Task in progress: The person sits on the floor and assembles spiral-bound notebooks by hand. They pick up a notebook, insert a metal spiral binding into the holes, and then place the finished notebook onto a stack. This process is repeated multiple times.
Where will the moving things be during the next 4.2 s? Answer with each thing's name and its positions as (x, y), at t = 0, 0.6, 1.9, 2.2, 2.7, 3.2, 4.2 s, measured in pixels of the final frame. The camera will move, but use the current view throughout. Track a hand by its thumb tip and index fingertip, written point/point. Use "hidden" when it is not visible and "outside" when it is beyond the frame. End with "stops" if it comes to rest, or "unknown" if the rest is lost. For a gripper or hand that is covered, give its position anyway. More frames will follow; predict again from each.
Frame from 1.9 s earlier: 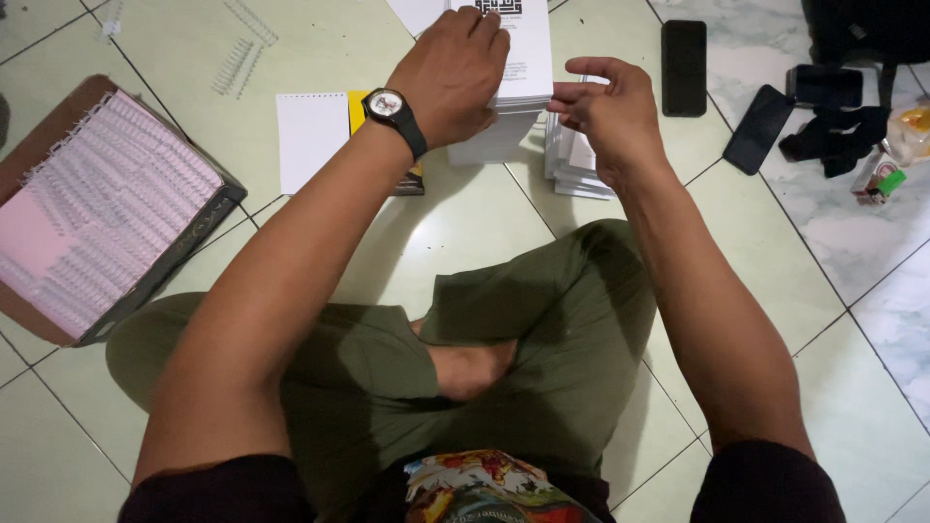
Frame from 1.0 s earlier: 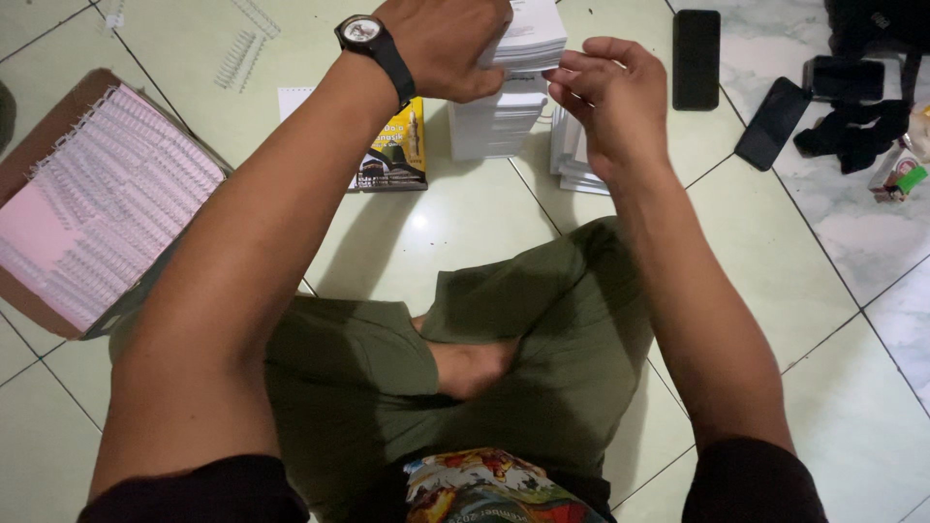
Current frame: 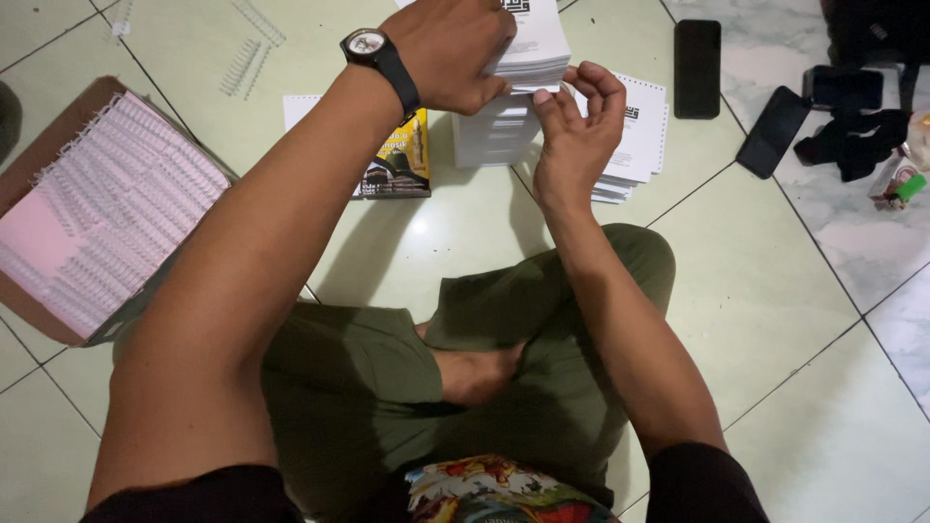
bundle of white punched pages: (526, 35) (523, 26) (515, 16) (511, 31) outside (457, 204) (424, 220)
left hand: (502, 87)/(485, 50) (500, 85)/(480, 50) (503, 80)/(496, 35) (509, 108)/(507, 43) (494, 152)/(511, 119) (442, 207)/(419, 148) (406, 243)/(396, 221)
right hand: (539, 93)/(583, 70) (547, 98)/(580, 53) (573, 84)/(575, 39) (536, 32)/(560, 51) (560, 3)/outside (485, 242)/(517, 160) (444, 240)/(445, 215)

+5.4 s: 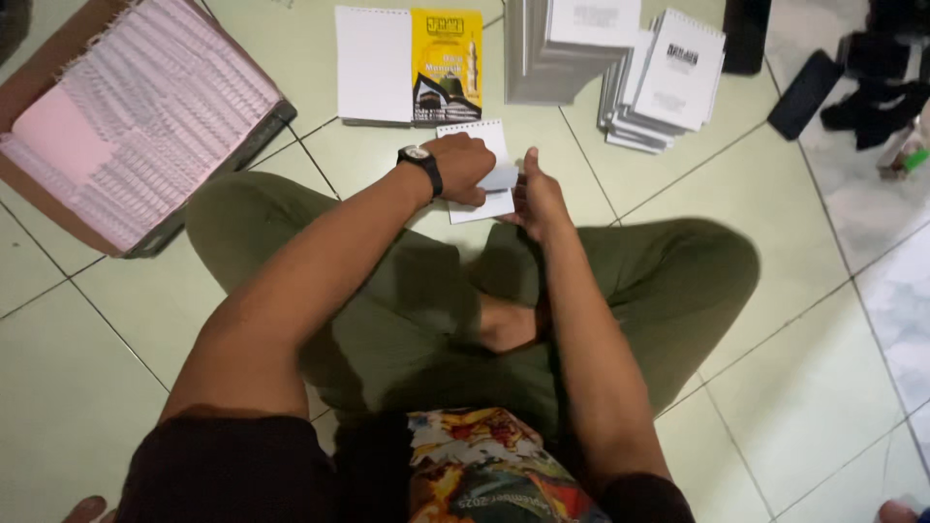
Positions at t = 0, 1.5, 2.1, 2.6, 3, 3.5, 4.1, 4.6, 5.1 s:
left hand: (479, 195)/(466, 179) (480, 182)/(475, 171) stops
right hand: (532, 150)/(505, 178) (522, 171)/(505, 188) stops

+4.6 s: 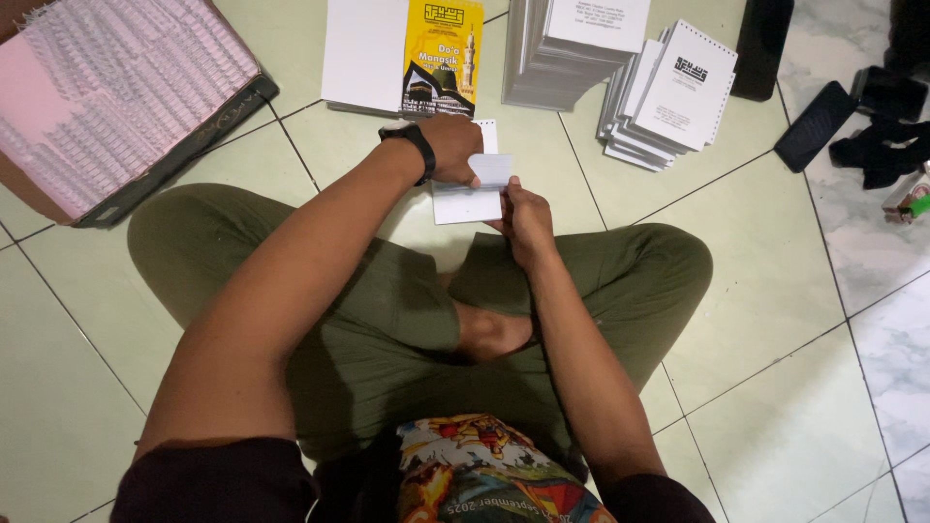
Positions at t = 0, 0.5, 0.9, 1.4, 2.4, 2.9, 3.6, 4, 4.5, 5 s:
bundle of white punched pages: (469, 171) (470, 171) (469, 167) (464, 148) (454, 188) (452, 197) (483, 199) (486, 183) (498, 181) (497, 181)
thin set of white punched pages: hidden hidden hidden (583, 200) (702, 83) (697, 80) stops
left hand: (479, 185)/(469, 163) (480, 186)/(470, 164) (481, 197)/(471, 197) (442, 190)/(418, 161) (432, 215)/(420, 193) (431, 228)/(422, 202) (483, 232)/(484, 216) (490, 213)/(490, 207) (502, 192)/(487, 179) (508, 189)/(494, 174)
right hand: (513, 176)/(493, 191) (510, 179)/(492, 190) (489, 202)/(495, 189) (609, 230)/(622, 215) (639, 91)/(651, 114) (677, 101)/(671, 108) (546, 160)/(485, 179) (512, 151)/(490, 165) (544, 156)/(528, 185) (543, 161)/(524, 186)

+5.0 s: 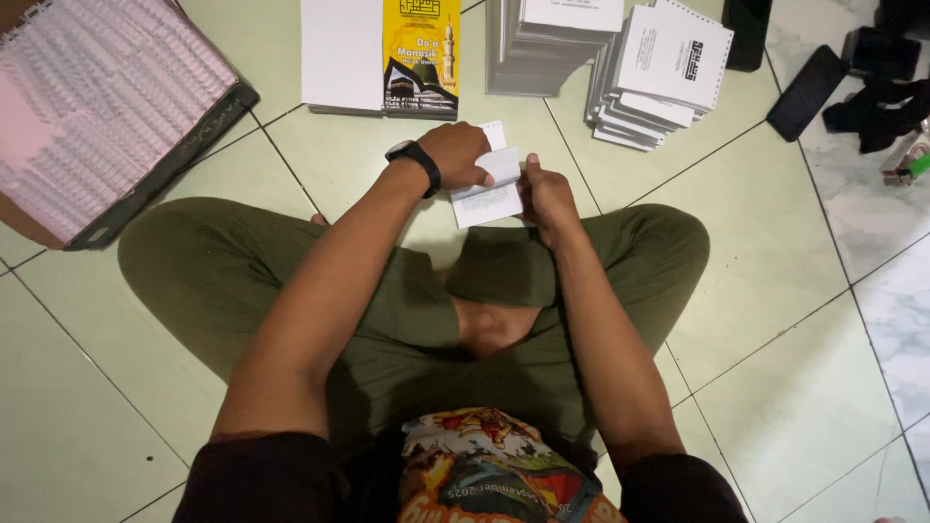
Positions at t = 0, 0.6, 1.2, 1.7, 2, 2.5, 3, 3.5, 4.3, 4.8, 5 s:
right hand: (529, 151)/(512, 178) (531, 155)/(514, 179) (526, 154)/(512, 179) (523, 156)/(511, 181) (527, 156)/(515, 179) (526, 157)/(511, 179) (525, 155)/(508, 178) (525, 157)/(509, 179) (526, 156)/(511, 177) (525, 158)/(511, 177) (519, 181)/(517, 185)

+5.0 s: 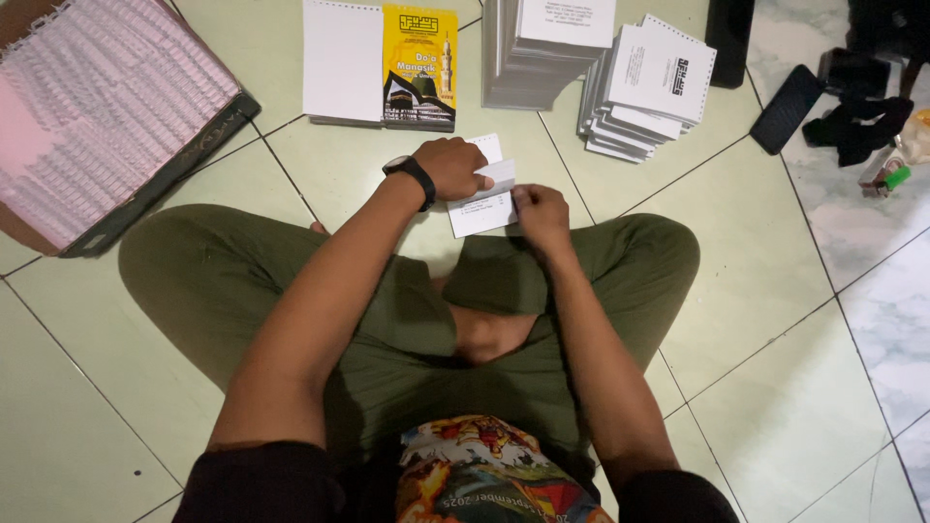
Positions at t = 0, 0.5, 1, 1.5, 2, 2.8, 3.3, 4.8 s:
left hand: (495, 181)/(483, 174) (495, 179)/(485, 172) (494, 180)/(485, 175) (495, 183)/(482, 180) (499, 184)/(482, 180) (478, 192)/(501, 189) (479, 227)/(495, 202) (477, 217)/(495, 207)
right hand: (516, 189)/(514, 193) (507, 218)/(518, 189) (504, 217)/(514, 188) (506, 224)/(514, 187) stops

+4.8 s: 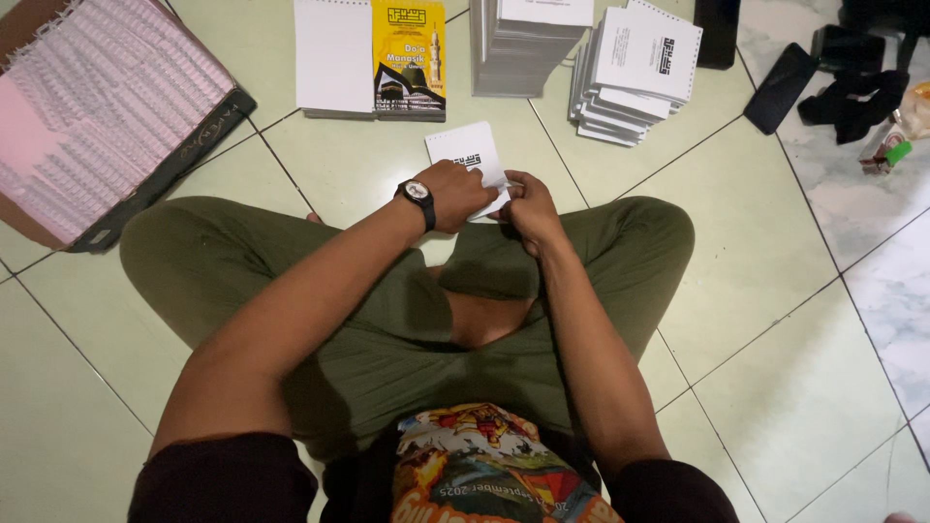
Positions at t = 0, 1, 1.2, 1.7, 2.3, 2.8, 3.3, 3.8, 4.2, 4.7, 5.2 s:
right hand: (499, 213)/(504, 172) (496, 212)/(502, 173) (498, 210)/(502, 175) (495, 214)/(501, 175) (492, 214)/(503, 175) (492, 203)/(504, 174) (485, 195)/(496, 191) (494, 191)/(497, 195) (492, 184)/(495, 196) (493, 173)/(497, 197) (480, 203)/(507, 177)

